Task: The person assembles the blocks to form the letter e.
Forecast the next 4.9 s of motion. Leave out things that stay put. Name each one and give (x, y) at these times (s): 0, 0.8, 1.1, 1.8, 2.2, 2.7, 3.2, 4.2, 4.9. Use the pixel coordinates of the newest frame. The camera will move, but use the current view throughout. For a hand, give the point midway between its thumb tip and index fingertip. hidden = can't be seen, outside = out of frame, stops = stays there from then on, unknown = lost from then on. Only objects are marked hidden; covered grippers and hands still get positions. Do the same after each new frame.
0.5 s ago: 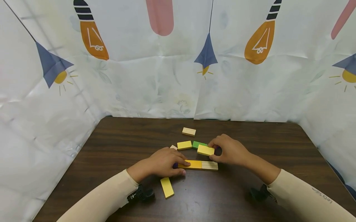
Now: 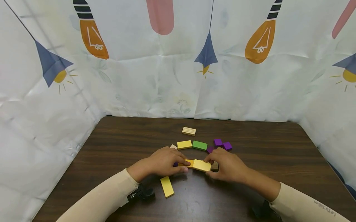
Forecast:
yellow rectangular block: (202, 165) (191, 189) (187, 196) (183, 201) stops
striped natural wood block: (189, 131) (189, 131) (189, 131) (189, 131) (189, 131) (189, 131) (189, 131) (189, 131) (199, 128)
right hand: (201, 171) (190, 195) (186, 202) (181, 209) (180, 209) (184, 168) (190, 134) (187, 133) (198, 131)

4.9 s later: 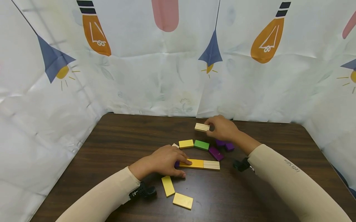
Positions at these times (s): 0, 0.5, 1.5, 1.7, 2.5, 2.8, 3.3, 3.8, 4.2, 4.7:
striped natural wood block: (202, 128) (208, 141) (207, 185) (205, 192) (204, 202) stops
right hand: (201, 130) (208, 145) (206, 189) (204, 196) (203, 206) (202, 208) (204, 193) (218, 155) (223, 147) (226, 148)

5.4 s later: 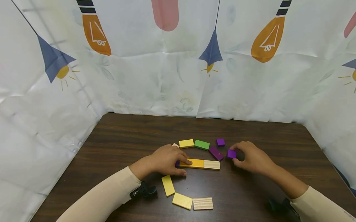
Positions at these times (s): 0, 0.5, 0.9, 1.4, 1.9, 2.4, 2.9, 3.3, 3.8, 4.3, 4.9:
small purple square block: (232, 154) (225, 171) (221, 182) (220, 193) (219, 199) stops
small purple square block: (221, 142) (221, 142) (221, 142) (221, 142) (221, 142) (221, 142) (221, 142) (221, 142) (221, 142) (221, 142) (226, 150)
right hand: (229, 157) (221, 174) (217, 185) (215, 196) (213, 202) (212, 203) (215, 174) (217, 152) (217, 144) (216, 144) (221, 153)

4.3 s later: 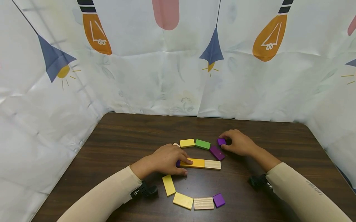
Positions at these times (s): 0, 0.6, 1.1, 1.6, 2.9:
small purple square block: (222, 142) (227, 150) (230, 164) (230, 181) (227, 194)
right hand: (217, 144) (222, 153) (224, 168) (224, 184) (220, 198)

